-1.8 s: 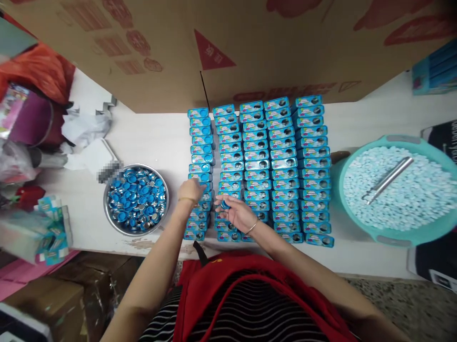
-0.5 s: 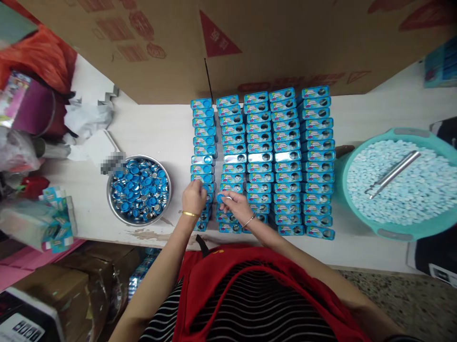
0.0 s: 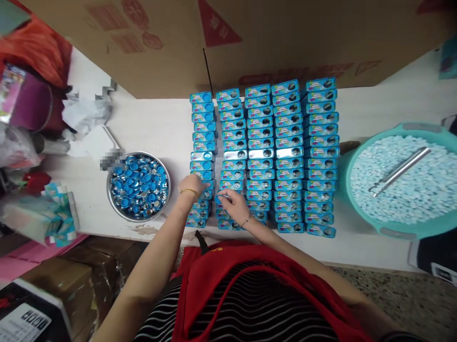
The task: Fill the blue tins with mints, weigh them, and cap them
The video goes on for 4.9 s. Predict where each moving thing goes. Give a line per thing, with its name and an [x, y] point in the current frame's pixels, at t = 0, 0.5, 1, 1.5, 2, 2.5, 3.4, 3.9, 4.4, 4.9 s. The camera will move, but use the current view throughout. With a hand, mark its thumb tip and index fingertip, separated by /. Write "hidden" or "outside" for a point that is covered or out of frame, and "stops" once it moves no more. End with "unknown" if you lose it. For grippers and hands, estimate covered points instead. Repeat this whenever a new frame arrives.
handful of blue caps: [226, 199] [222, 207] [226, 216] [218, 224] hidden hidden hidden hidden hidden hidden
handful of blue caps: hidden hidden hidden hidden hidden hidden [145, 199] [199, 237] [234, 247] [230, 241]
left hand: [210, 185]/[201, 187] [211, 203]/[212, 201] [208, 193]/[200, 197] [220, 230]/[222, 225] [202, 205]/[200, 206] [195, 213]/[195, 211] [157, 230]/[163, 230] [182, 233]/[187, 231] [204, 218]/[201, 221] [215, 225]/[216, 234]
right hand: [220, 197]/[218, 199] [214, 204]/[216, 203] [220, 199]/[215, 198] [217, 203]/[214, 205] [223, 205]/[220, 207] [150, 204]/[151, 193] [133, 194]/[136, 195] [185, 238]/[195, 235] [223, 251]/[228, 242] [225, 242]/[222, 239]

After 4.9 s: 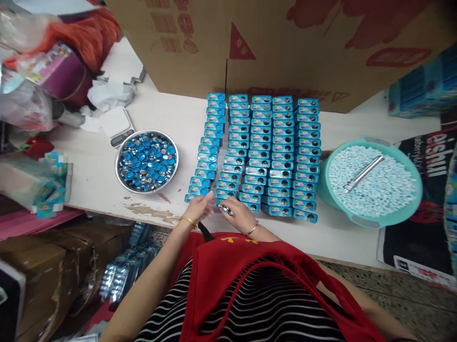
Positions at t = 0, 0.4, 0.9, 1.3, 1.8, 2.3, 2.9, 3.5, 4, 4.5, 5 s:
handful of blue caps: [226, 210] [241, 222] [249, 223] [262, 231] [274, 221] [260, 216] [256, 215] [260, 222] [272, 238] [279, 239] [279, 224]
left hand: [215, 193]/[213, 206] [203, 202]/[201, 205] [200, 198]/[192, 204] [251, 196]/[249, 191] [259, 194]/[251, 184] [245, 221]/[242, 221] [249, 210]/[244, 208] [248, 217]/[247, 216] [251, 226]/[252, 224] [257, 202]/[256, 200] [260, 204]/[253, 201]
right hand: [222, 210]/[218, 209] [229, 209]/[232, 214] [242, 207]/[238, 217] [259, 216]/[252, 222] [268, 212]/[266, 212] [254, 216]/[254, 211] [253, 216]/[251, 208] [255, 221]/[253, 211] [266, 225]/[266, 228] [276, 223]/[272, 226] [281, 208]/[276, 216]

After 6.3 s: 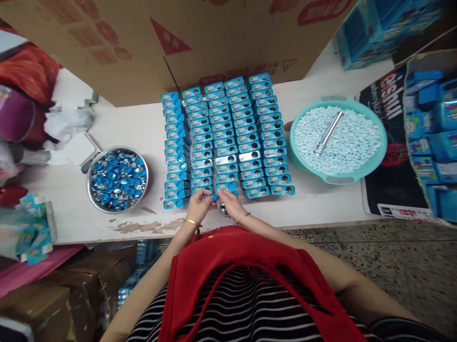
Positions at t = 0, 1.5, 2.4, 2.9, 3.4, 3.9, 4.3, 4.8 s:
handful of blue caps: [222, 206] [219, 188] [218, 184] [228, 181] [219, 180] [221, 175] hidden hidden
left hand: [214, 194]/[211, 196] [201, 180]/[204, 180] [215, 181]/[212, 184] [207, 172]/[199, 172] [218, 174]/[216, 177] [204, 160]/[202, 158] [204, 159]/[198, 151] [204, 160]/[196, 143]
right hand: [216, 188]/[218, 197] [212, 191]/[216, 187] [213, 188]/[210, 168] [225, 166]/[218, 171] [219, 160]/[213, 168] [221, 157]/[216, 167] [209, 172]/[207, 161] [205, 171]/[206, 160]

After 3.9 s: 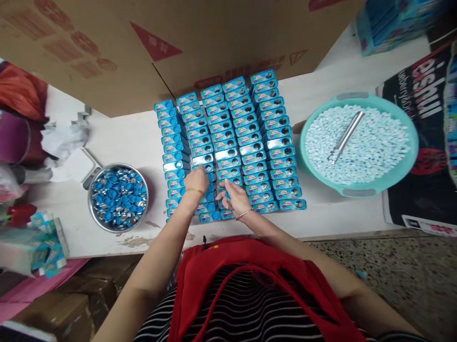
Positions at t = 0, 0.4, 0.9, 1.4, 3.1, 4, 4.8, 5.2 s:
handful of blue caps: hidden hidden hidden hidden hidden [123, 204] [119, 202] [145, 191]
left hand: [206, 175]/[204, 172] [207, 175]/[200, 165] [207, 175]/[197, 157] [210, 173]/[209, 174] unknown
right hand: [225, 177]/[220, 185] [213, 189]/[210, 175] [208, 189]/[209, 174] [222, 165]/[216, 171] [204, 170]/[206, 163] [117, 206]/[119, 204] [109, 201]/[115, 200] [137, 186]/[144, 185]

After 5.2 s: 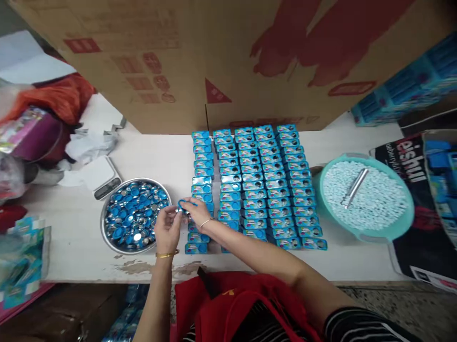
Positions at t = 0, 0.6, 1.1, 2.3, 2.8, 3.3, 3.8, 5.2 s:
handful of blue caps: [184, 208] [270, 189] [280, 192] [266, 176] [257, 174] [256, 168] [253, 170] [259, 159]
left hand: [182, 213]/[177, 209] [236, 175]/[234, 176] [246, 176]/[242, 175] [236, 168]/[227, 169] [254, 169]/[248, 169] [233, 160]/[227, 160] [254, 165]/[249, 166] [237, 148]/[232, 146]
right hand: [180, 202]/[182, 202] [267, 177]/[264, 180] [278, 179]/[274, 182] [260, 172]/[256, 174] [253, 167]/[247, 167] [250, 166]/[248, 155] [248, 171]/[255, 150] [258, 146]/[257, 151]

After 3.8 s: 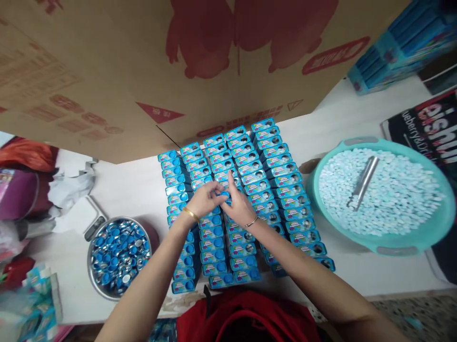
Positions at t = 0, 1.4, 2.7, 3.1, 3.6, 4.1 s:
handful of blue caps: [226, 198] [230, 185] [224, 183] [223, 180] [224, 178] [219, 177]
left hand: [226, 193]/[223, 191] [207, 171]/[201, 169] [202, 164]/[182, 141] [215, 171]/[215, 171] [198, 155]/[191, 159] [215, 170]/[214, 171]
right hand: [221, 201]/[225, 172] [225, 171]/[227, 172] [220, 169]/[217, 170] [218, 165]/[218, 168] [222, 163]/[218, 168] [218, 159]/[218, 168]

